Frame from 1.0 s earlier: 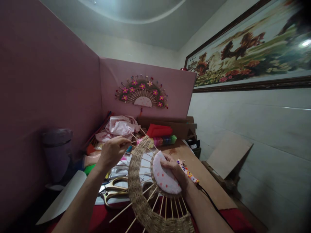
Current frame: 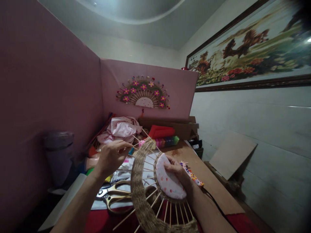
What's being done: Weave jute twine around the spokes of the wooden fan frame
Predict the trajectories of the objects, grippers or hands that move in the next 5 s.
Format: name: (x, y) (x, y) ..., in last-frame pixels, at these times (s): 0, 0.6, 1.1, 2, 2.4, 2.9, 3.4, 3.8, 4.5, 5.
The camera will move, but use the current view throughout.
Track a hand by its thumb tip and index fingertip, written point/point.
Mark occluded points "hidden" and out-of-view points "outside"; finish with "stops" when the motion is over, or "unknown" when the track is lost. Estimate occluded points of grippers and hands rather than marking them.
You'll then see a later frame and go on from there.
jute twine strand: (133, 147) (136, 149) (135, 150) (127, 147) (131, 151) (132, 150) (127, 144) (126, 140) (133, 157) (133, 157)
left hand: (130, 149)/(134, 147) (132, 151)/(136, 152) (130, 152)/(136, 151) (124, 146)/(130, 153) (109, 139)/(132, 150) (112, 140)/(132, 151) (126, 144)/(129, 146) (122, 139)/(125, 139) (131, 163)/(136, 157) (125, 159)/(131, 157)

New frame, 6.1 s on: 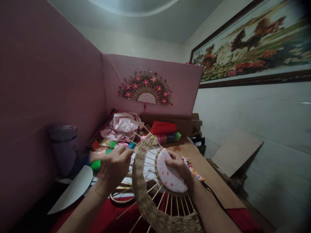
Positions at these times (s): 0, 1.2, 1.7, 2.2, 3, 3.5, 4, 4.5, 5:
jute twine strand: (133, 151) (133, 153) (135, 158) (129, 161) (130, 160) (130, 161) (131, 162) (134, 164) (134, 164)
left hand: (132, 153)/(133, 154) (115, 151)/(131, 155) (111, 151)/(135, 157) (121, 150)/(132, 158) (118, 153)/(131, 160) unknown

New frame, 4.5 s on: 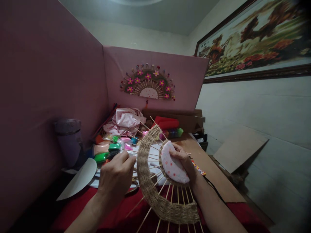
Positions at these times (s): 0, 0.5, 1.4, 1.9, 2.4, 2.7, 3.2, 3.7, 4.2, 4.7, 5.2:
wooden fan frame with woven jute band: (160, 170) (161, 169) (162, 169) (165, 168) (164, 164) (164, 164) (168, 157) (171, 152) stops
jute twine strand: (136, 157) (136, 157) (136, 161) (136, 162) (139, 162) (136, 163) (141, 150) (151, 143) (150, 147) stops
left hand: (133, 161)/(135, 162) (133, 162)/(136, 161) (134, 168)/(138, 160) (109, 156)/(134, 162) (117, 155)/(137, 163) (128, 163)/(138, 163) (139, 155)/(141, 152) (150, 146)/(154, 143) (150, 152)/(149, 151) (135, 138)/(149, 150) (147, 147)/(150, 149)
right hand: (170, 152)/(167, 148) (170, 151)/(167, 148) (171, 150)/(169, 147) (173, 149)/(170, 145) (174, 147)/(171, 144) (174, 146)/(171, 144) (179, 141)/(177, 138) (184, 138)/(183, 136) (182, 140)/(180, 138) stops

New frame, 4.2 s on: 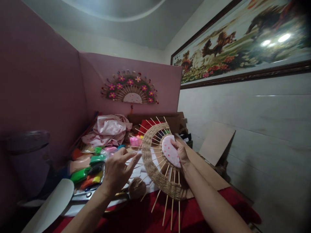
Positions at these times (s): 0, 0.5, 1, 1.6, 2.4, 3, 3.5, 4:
wooden fan frame with woven jute band: (161, 157) (162, 156) (160, 156) (156, 157) (154, 158) stops
jute twine strand: (139, 152) (139, 153) (137, 153) (133, 150) (129, 151) stops
left hand: (139, 157)/(138, 157) (121, 145)/(137, 155) (135, 153)/(139, 154) (130, 151)/(133, 152) (128, 150)/(126, 155) stops
right hand: (170, 140)/(168, 139) (170, 141)/(167, 140) (170, 141)/(168, 139) (164, 143)/(163, 142) (164, 143)/(161, 143) stops

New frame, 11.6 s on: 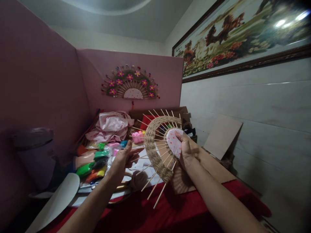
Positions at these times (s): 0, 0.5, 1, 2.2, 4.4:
left hand: (130, 142)/(142, 150) (139, 151)/(141, 149) (138, 151)/(139, 149) (143, 155)/(146, 156) (139, 149)/(139, 155)

